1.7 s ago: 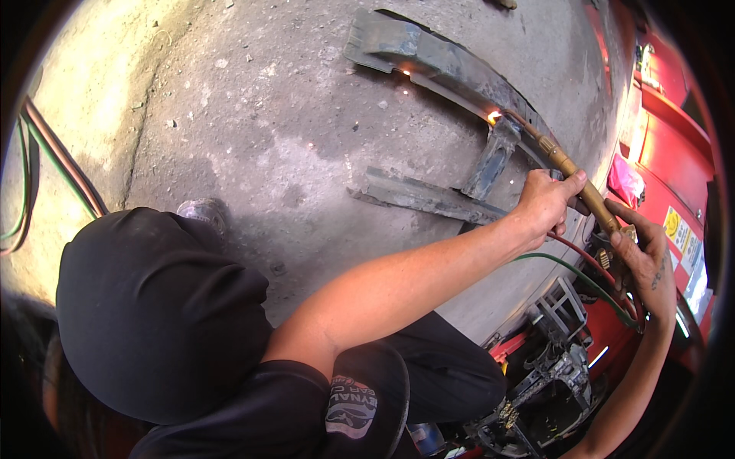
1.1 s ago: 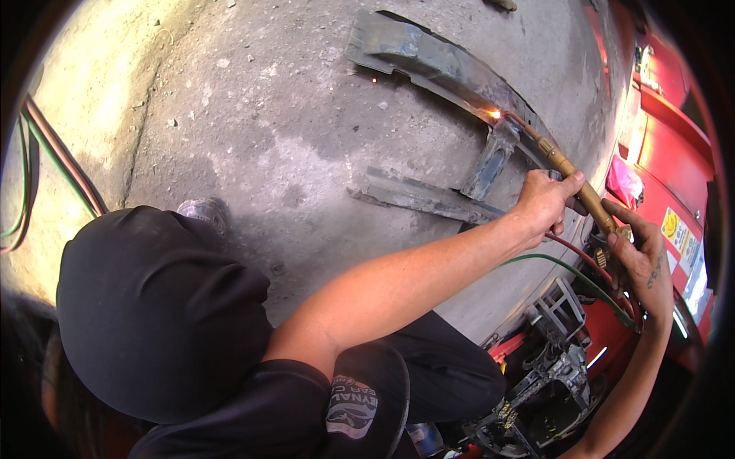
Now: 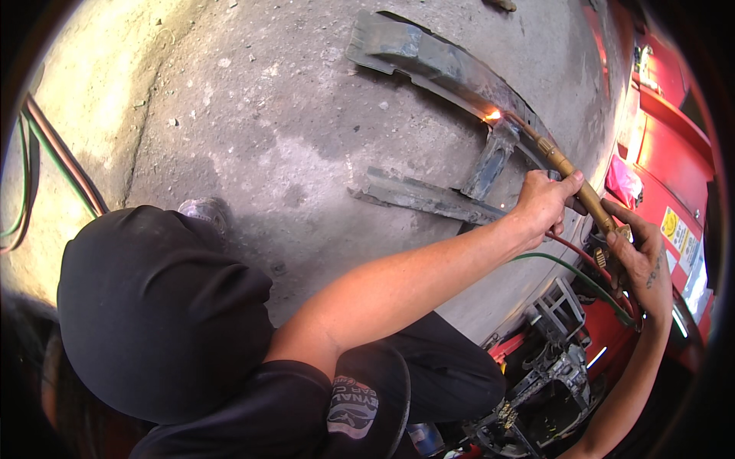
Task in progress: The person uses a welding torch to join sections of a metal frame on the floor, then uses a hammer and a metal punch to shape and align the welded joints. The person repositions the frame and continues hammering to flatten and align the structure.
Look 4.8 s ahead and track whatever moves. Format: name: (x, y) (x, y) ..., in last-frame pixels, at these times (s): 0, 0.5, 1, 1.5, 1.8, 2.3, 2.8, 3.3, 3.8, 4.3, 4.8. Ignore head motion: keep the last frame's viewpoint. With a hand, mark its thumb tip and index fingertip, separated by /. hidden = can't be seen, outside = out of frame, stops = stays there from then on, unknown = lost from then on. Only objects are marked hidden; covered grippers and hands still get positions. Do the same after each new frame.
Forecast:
brass gas welding torch: (577, 182) (578, 185) (576, 185) (573, 182) (570, 180) (572, 184) (566, 181) (615, 219) (590, 237) (536, 302) (465, 309)
small red lighter: (552, 174) (555, 178) (553, 176) (550, 175) (546, 174) (550, 178) (544, 174) (551, 225) (553, 276) (549, 324) (552, 336)
left hand: (579, 169)/(580, 200) (580, 171)/(579, 201) (578, 171)/(579, 199) (576, 169)/(576, 199) (576, 170)/(575, 200) (574, 172)/(572, 199) (572, 171)/(570, 198) (591, 284)/(576, 282) (528, 298)/(547, 285) (559, 356)/(557, 337) (561, 452)/(578, 399)
right hand: (609, 234)/(606, 211) (611, 240)/(605, 212) (608, 236)/(604, 211) (607, 238)/(601, 209) (607, 235)/(602, 210) (603, 238)/(599, 209) (602, 241)/(596, 208) (609, 295)/(606, 262) (560, 299)/(573, 274) (516, 323)/(520, 316) (454, 304)/(452, 306)

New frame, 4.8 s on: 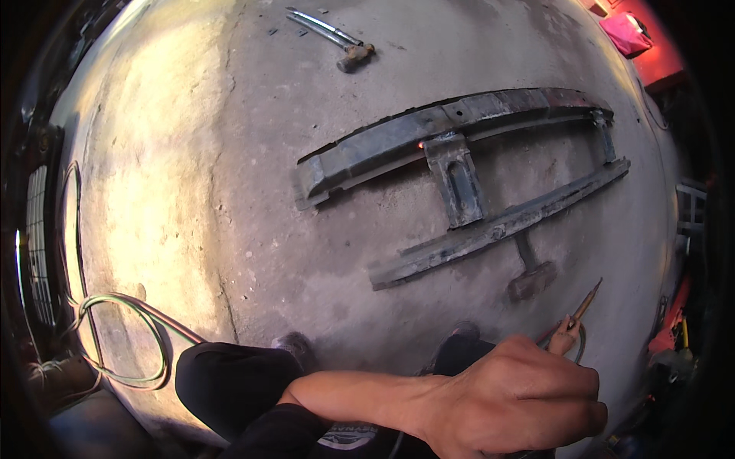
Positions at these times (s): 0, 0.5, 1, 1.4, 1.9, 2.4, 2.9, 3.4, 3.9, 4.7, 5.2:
brass gas welding torch: (580, 312) (558, 312) (590, 296) (571, 299) (565, 305) stops
ball-peen hammer: (341, 42) (341, 42) (341, 42) (341, 42) (341, 42) (341, 42) (341, 42) (341, 42) (334, 54) outside hidden
long steel chisel: (319, 29) (319, 29) (319, 29) (319, 29) (319, 29) (319, 29) (319, 29) (319, 29) (304, 36) hidden hidden
small red lighter: (555, 325) (550, 345) (543, 369) (431, 265) (382, 223) (355, 263) stops
left hand: outside/(584, 425) (592, 455)/(597, 388) (588, 347)/(572, 306) (388, 228)/(385, 228) (377, 234)/(379, 230) (312, 321)/(310, 293) (75, 338)/(92, 310) (299, 58)/(321, 45) (311, 51)/(329, 51) unknown
right hand: (567, 314)/(570, 317) (537, 318)/(545, 318) (538, 323)/(552, 316) (547, 310)/(561, 301) (552, 257)/(554, 244) (562, 360)/(562, 343) (532, 445)/(541, 415) (160, 337)/(183, 327) (198, 257)/(203, 257) outside/(367, 14) unknown

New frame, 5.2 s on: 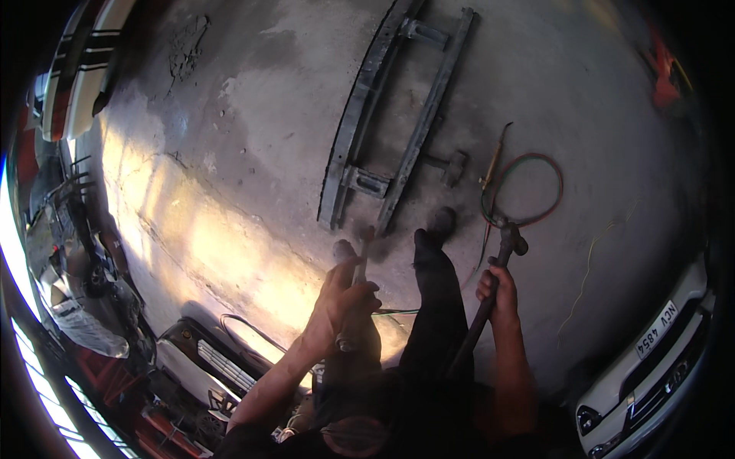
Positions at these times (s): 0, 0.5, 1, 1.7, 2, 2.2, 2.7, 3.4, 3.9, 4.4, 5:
ball-peen hammer: (493, 289) (510, 247) (486, 165) (482, 133) (465, 132) (436, 141) (404, 150) (406, 145) (431, 104) (419, 118) (428, 144)
long steel chisel: (357, 281) (348, 241) (368, 188) (378, 168) (377, 171) (373, 167) (372, 163) (377, 163) (377, 163) (381, 156) (371, 177)
left hand: (371, 305)/(374, 285) (351, 245)/(366, 242) (383, 201)/(389, 202) (390, 183)/(401, 185) (391, 186)/(400, 185) (394, 182)/(402, 183) (399, 177)/(402, 182) (401, 178)/(409, 177) (402, 178)/(411, 176) (407, 171)/(416, 171) (391, 190)/(402, 184)
right hand: (490, 267)/(487, 261) (506, 254)/(503, 249) (490, 190)/(490, 188) (484, 141)/(484, 145) (461, 135)/(464, 141) (435, 144)/(439, 151) (402, 153)/(405, 158) (401, 152)/(404, 156) (420, 110)/(426, 113) (417, 126)/(420, 129) (432, 153)/(435, 150)

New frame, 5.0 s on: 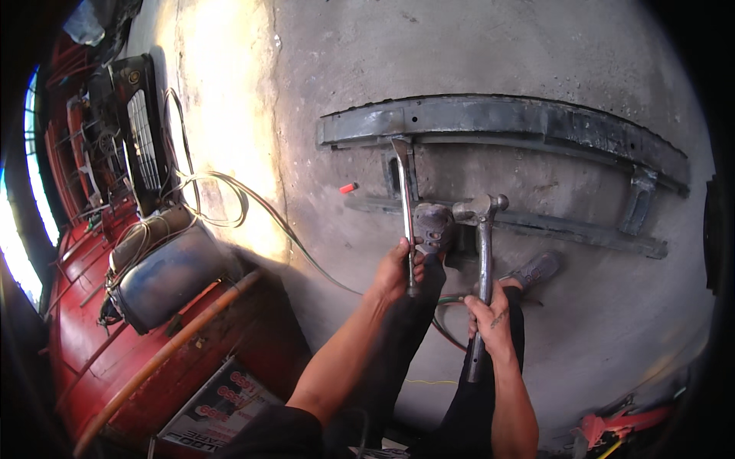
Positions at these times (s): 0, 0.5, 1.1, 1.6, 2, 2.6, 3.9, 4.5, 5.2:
ball-peen hammer: (485, 275) (438, 152) (420, 163) (427, 153) (435, 149) (447, 127) (508, 382) (663, 329) (693, 241)
long steel chisel: (407, 207) (394, 194) (399, 196) (404, 193) (404, 196) (407, 194) (484, 258) (621, 227) (629, 230)
left hand: (403, 234)/(419, 243) (393, 230)/(405, 245) (398, 233)/(409, 248) (398, 228)/(408, 244) (398, 234)/(410, 247) (401, 231)/(414, 244) (445, 311)/(439, 290) (604, 267)/(595, 264) (621, 275)/(612, 274)
right hand: (471, 296)/(478, 293) (423, 221)/(438, 191) (427, 199)/(436, 186) (430, 195)/(438, 184) (435, 199)/(443, 189) (433, 187)/(440, 178) (485, 395)/(493, 388) (638, 355)/(640, 348) (683, 272)/(684, 268)

